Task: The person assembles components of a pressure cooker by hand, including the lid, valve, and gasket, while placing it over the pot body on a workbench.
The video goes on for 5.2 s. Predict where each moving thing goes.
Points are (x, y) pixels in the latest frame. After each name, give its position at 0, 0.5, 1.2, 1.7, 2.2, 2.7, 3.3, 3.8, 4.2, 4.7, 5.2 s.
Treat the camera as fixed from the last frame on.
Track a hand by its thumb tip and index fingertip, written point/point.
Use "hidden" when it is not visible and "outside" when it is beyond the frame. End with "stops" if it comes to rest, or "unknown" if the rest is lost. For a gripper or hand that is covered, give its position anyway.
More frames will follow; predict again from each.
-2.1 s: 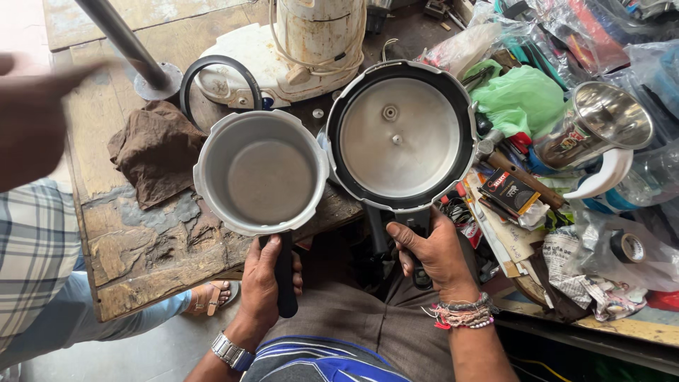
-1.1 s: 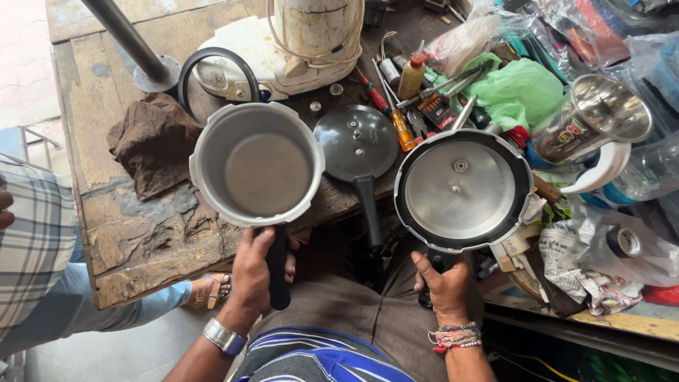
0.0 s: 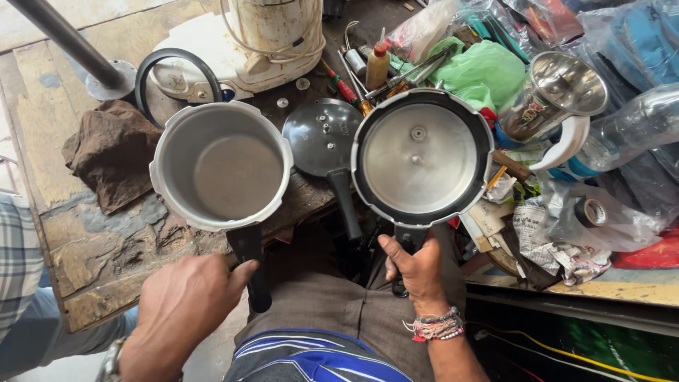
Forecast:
silver pressure cooker lid with black handle: (421, 158) (384, 152) (378, 158) (378, 165) (381, 164) (417, 165) (429, 142) (434, 148) (456, 139) (452, 135) (399, 158)
black rubber gasket ring: (421, 158) (384, 152) (378, 158) (378, 166) (380, 165) (387, 253) (333, 269) (318, 192) (342, 194) (326, 147) (399, 168)
left hand: (258, 263)/(225, 276) (383, 240)/(390, 214) (370, 218)/(365, 209) (381, 256)/(380, 233) (390, 245)/(381, 236) (396, 283)/(379, 269) (311, 277)/(325, 239) (250, 193)/(258, 171) (277, 197)/(285, 181) (279, 202)/(277, 174) (364, 237)/(379, 215)
right hand: (382, 238)/(387, 236) (360, 241)/(372, 226) (354, 249)/(367, 236) (364, 247)/(369, 235) (361, 252)/(368, 243) (385, 240)/(387, 233) (391, 226)/(395, 217) (387, 225)/(390, 221) (404, 219)/(401, 218) (395, 218)/(399, 216) (365, 250)/(372, 246)

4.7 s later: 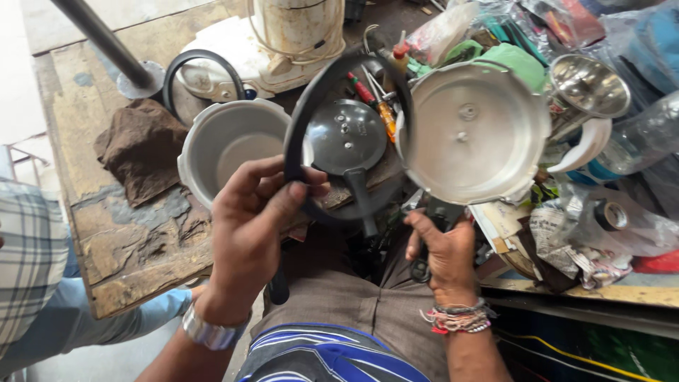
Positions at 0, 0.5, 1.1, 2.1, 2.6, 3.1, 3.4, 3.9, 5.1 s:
silver pressure cooker lid with black handle: (472, 133) (417, 155) (399, 134) (390, 90) (383, 87) (385, 94) (379, 91) (378, 92) (369, 89)
black rubber gasket ring: (350, 138) (419, 163) (396, 138) (390, 92) (383, 87) (384, 94) (379, 91) (378, 92) (369, 89)
left hand: (303, 191)/(302, 163) (382, 231)/(398, 209) (353, 107)/(341, 101) (341, 62)/(349, 41) (333, 74)/(337, 43) (332, 57)/(347, 52) (326, 57)/(340, 48) (329, 55)/(343, 47) (318, 49)/(332, 45)
right hand: (412, 213)/(416, 212) (381, 244)/(387, 241) (414, 215)/(413, 185) (405, 145)/(412, 128) (407, 137)/(404, 137) (337, 141)/(349, 130) (337, 129)/(341, 122) (345, 144)/(350, 133) (361, 143)/(360, 134)

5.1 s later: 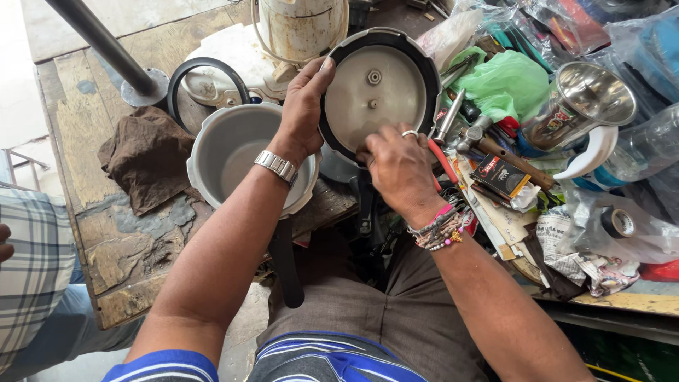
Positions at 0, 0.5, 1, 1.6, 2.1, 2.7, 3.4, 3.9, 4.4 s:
silver pressure cooker lid with black handle: (378, 100) (384, 95) (390, 100) (391, 100) (385, 97) (408, 121) (316, 132) (483, 100) (443, 109)
black rubber gasket ring: (378, 100) (385, 96) (391, 100) (391, 100) (385, 99) (412, 122) (325, 137) (54, 89) (182, 114)
left hand: (327, 61)/(341, 56) (327, 61)/(343, 53) (339, 60)/(353, 56) (339, 61)/(354, 57) (328, 63)/(344, 61) (423, 205)/(426, 172) (399, 239)/(387, 219) (170, 171)/(144, 154) (175, 156)/(183, 135)
right hand: (370, 154)/(370, 145) (380, 190)/(385, 176) (375, 163)/(380, 160) (377, 159)/(383, 157) (363, 207)/(377, 186) (384, 218)/(398, 200) (365, 238)/(383, 220) (425, 202)/(442, 194) (406, 213)/(421, 204)

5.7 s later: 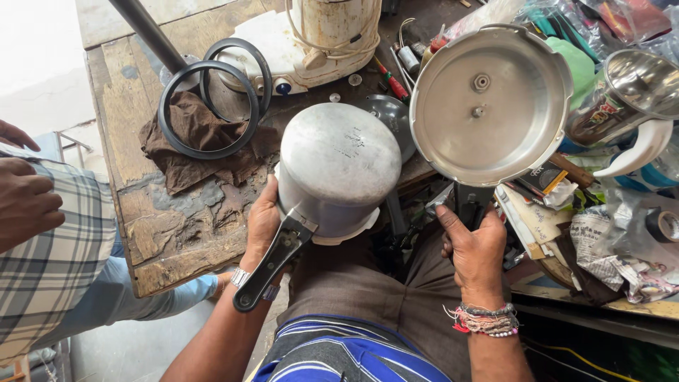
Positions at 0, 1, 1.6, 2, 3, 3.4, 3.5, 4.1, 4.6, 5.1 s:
aluminium pressure cooker pot with black handle: (337, 170) (283, 157) stops
silver pressure cooker lid with black handle: (490, 106) (470, 110) (437, 111) (438, 126) (434, 129) (488, 162) (493, 164) (496, 170) (499, 171) (492, 180)
left hand: (268, 176)/(297, 174) (329, 187)/(330, 186) (394, 144)/(388, 116) (392, 170)/(391, 126) (394, 176)/(391, 131) (451, 229)/(436, 151) (454, 238)/(440, 155) (472, 246)/(447, 162) (448, 166)/(443, 147) (436, 163)/(419, 175)
right hand: (438, 207)/(452, 203) (433, 211)/(446, 206) (416, 218)/(428, 209) (436, 152)/(455, 127) (425, 133)/(443, 135) (465, 152)/(453, 145) (465, 154)/(453, 146) (463, 163)/(457, 151) (469, 174)/(465, 162) (464, 179)/(466, 165)

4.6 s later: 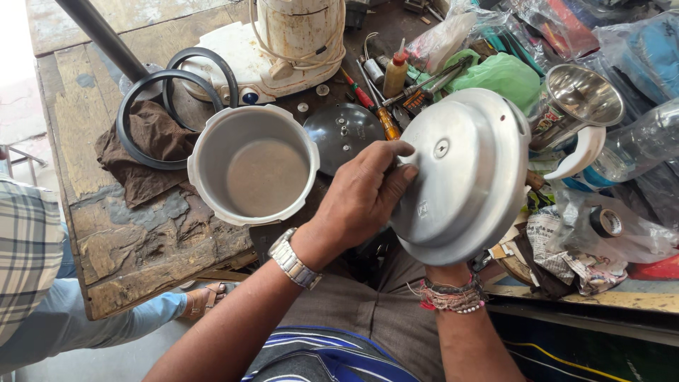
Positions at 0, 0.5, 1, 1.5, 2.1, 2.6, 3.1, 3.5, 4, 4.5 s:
silver pressure cooker lid with black handle: (458, 176) (452, 184) (454, 185) (473, 182) (446, 189) (414, 183) (403, 173) (401, 169) (390, 161) (408, 149)
left hand: (413, 172)/(408, 155) (402, 169)/(387, 180) (396, 165)/(399, 196) (418, 174)/(405, 189) (407, 159)/(411, 171) (382, 166)/(402, 175) (381, 167)/(395, 168) (375, 163)/(389, 154) (367, 159)/(382, 163) (370, 145)/(373, 161)
right hand: (432, 180)/(429, 169) (428, 184)/(429, 171) (430, 193)/(434, 178) (447, 194)/(455, 181) (409, 190)/(418, 170) (399, 189)/(406, 172) (388, 186)/(406, 167) (385, 176)/(393, 163) (397, 247)/(458, 176) (390, 254)/(397, 240)

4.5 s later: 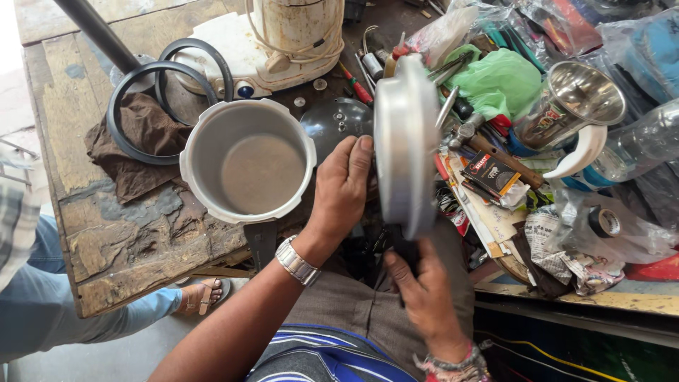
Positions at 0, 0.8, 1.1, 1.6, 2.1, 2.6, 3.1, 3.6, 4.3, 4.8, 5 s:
silver pressure cooker lid with black handle: (406, 149) (449, 145) (447, 148) (442, 150) (442, 153) (438, 162) (416, 172) (421, 166) (375, 184) (371, 156) (370, 158)
left hand: (367, 144)/(371, 161) (391, 162)/(383, 151) (387, 152)/(374, 172) (392, 167)/(384, 161) (388, 163)/(376, 170) (399, 183)/(395, 159) (401, 182)/(389, 171) (412, 198)/(403, 164) (358, 184)/(368, 170) (345, 167)/(363, 161) (342, 167)/(361, 163)
right hand: (387, 255)/(394, 241) (419, 263)/(414, 258) (417, 265)/(411, 260) (420, 266)/(410, 258) (418, 269)/(409, 261) (441, 266)/(394, 251) (454, 271)/(376, 266) (431, 273)/(391, 281) (396, 288)/(425, 243) (384, 280)/(418, 228) (377, 286)/(414, 234)

